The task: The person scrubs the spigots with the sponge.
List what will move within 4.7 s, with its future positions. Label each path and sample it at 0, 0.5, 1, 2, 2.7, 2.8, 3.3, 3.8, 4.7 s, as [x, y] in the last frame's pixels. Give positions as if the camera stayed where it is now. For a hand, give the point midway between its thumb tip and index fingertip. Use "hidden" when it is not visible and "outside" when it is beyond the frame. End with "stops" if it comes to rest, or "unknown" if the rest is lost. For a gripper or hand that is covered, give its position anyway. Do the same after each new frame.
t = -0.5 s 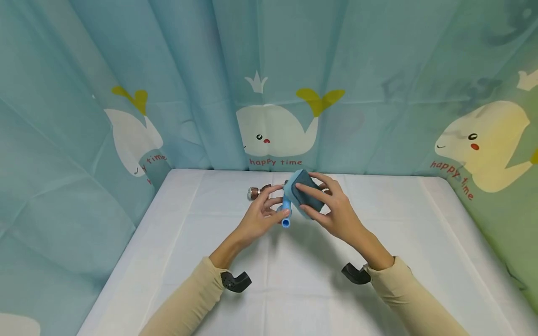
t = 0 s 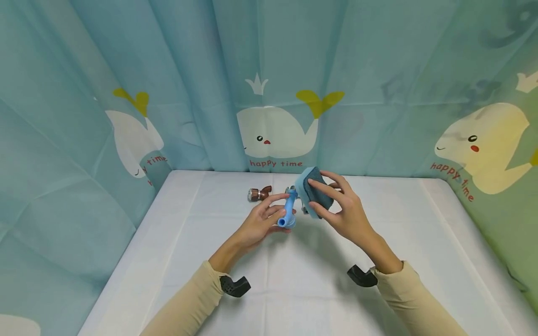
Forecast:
blue sponge with dark scouring pad: [313, 191] [324, 196] [324, 198] [302, 196] [295, 212] [298, 214] [299, 208] [301, 208] [381, 203]
blue plastic spigot: [288, 208] [285, 204] [285, 205] [284, 219] [277, 199] [279, 201] [281, 222] [280, 202] [345, 202]
left hand: [287, 203] [286, 206] [285, 204] [285, 208] [283, 203] [283, 204] [287, 208] [284, 200] [338, 200]
right hand: [312, 195] [322, 199] [322, 201] [294, 211] [294, 216] [295, 220] [297, 220] [300, 209] [381, 197]

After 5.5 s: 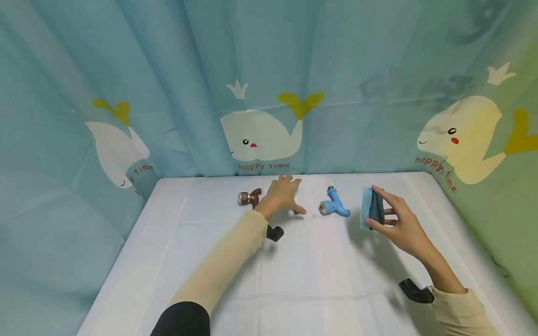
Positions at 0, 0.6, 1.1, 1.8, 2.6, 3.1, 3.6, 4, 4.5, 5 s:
blue sponge with dark scouring pad: [372, 208] [365, 214] [337, 210] [300, 201] [302, 200] [290, 208] [297, 196] stops
white plastic spigot: [290, 196] [293, 197] [290, 197] [282, 208] [275, 204] [275, 223] [279, 220] stops
left hand: [305, 197] [297, 199] [292, 195] [286, 205] [280, 204] [284, 215] [285, 218] [288, 221] stops
right hand: [370, 206] [364, 210] [336, 207] [298, 208] [299, 209] [288, 220] [292, 211] [291, 206] [297, 199] [297, 201]

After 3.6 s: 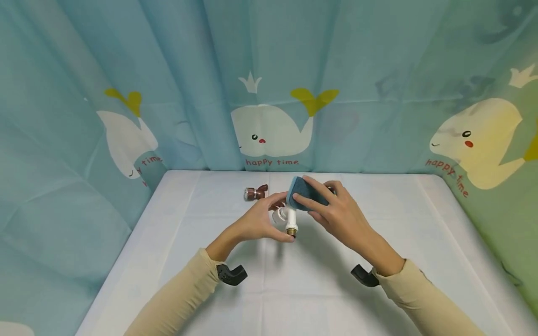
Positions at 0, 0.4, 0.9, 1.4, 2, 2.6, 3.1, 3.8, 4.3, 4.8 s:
blue sponge with dark scouring pad: [307, 194] [307, 191] [308, 195] [309, 192] [305, 213] [303, 205] [301, 206] [296, 208] [308, 201] [304, 199]
white plastic spigot: [289, 217] [292, 215] [291, 216] [290, 216] [285, 198] [287, 199] [284, 198] [275, 202] [280, 198] [277, 198]
left hand: [294, 215] [297, 219] [293, 218] [293, 220] [288, 202] [287, 201] [285, 201] [287, 206] [282, 200] [282, 197]
right hand: [301, 208] [300, 204] [306, 197] [306, 199] [302, 211] [303, 205] [300, 202] [294, 221] [303, 211] [301, 209]

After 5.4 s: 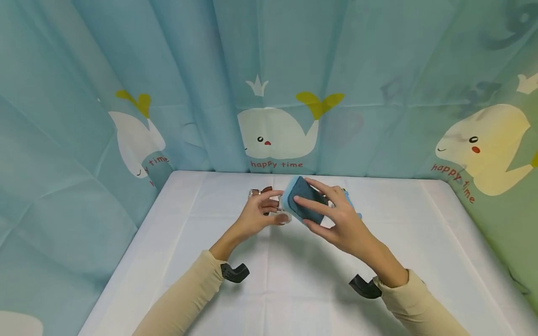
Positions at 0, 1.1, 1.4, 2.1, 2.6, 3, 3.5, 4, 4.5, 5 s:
blue sponge with dark scouring pad: [304, 201] [309, 200] [310, 194] [324, 193] [323, 200] [318, 203] [299, 206] [294, 201] [298, 203] [294, 193]
white plastic spigot: [282, 209] [285, 215] [285, 213] [283, 207] [277, 199] [280, 204] [279, 198] [274, 193] stops
left hand: [286, 206] [287, 216] [285, 211] [282, 205] [279, 205] [277, 206] [276, 198] [270, 187] [267, 184] [271, 190]
right hand: [301, 212] [304, 213] [300, 210] [321, 202] [321, 207] [316, 210] [295, 210] [292, 205] [292, 200] [292, 196]

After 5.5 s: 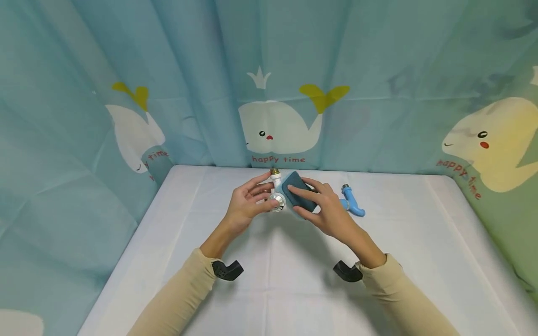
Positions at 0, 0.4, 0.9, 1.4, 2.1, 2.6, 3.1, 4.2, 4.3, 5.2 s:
blue sponge with dark scouring pad: [299, 192] [298, 196] [298, 190] [299, 203] [302, 195] [292, 200] [304, 201] [304, 201] [305, 200] [299, 191]
left hand: [274, 187] [277, 192] [277, 189] [277, 188] [268, 179] [272, 183] [275, 191] [277, 201] stops
right hand: [292, 199] [292, 199] [296, 197] [297, 198] [297, 196] [293, 200] [303, 202] [304, 205] [304, 204] [298, 197]

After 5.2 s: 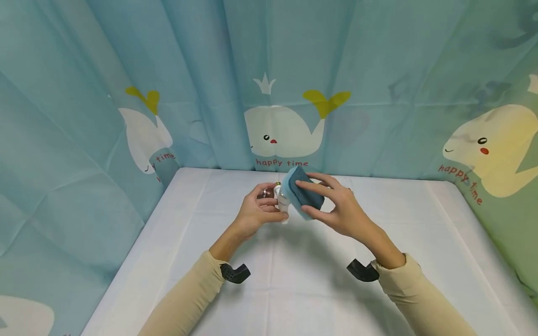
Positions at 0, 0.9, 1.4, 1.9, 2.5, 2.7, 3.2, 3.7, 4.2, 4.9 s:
blue sponge with dark scouring pad: [302, 191] [305, 192] [305, 195] [317, 186] [307, 192] [300, 196] [316, 187] [319, 195] [326, 200] [308, 204]
right hand: [301, 197] [301, 197] [302, 199] [313, 188] [302, 199] [301, 202] [309, 195] [316, 201] [322, 205] [306, 203]

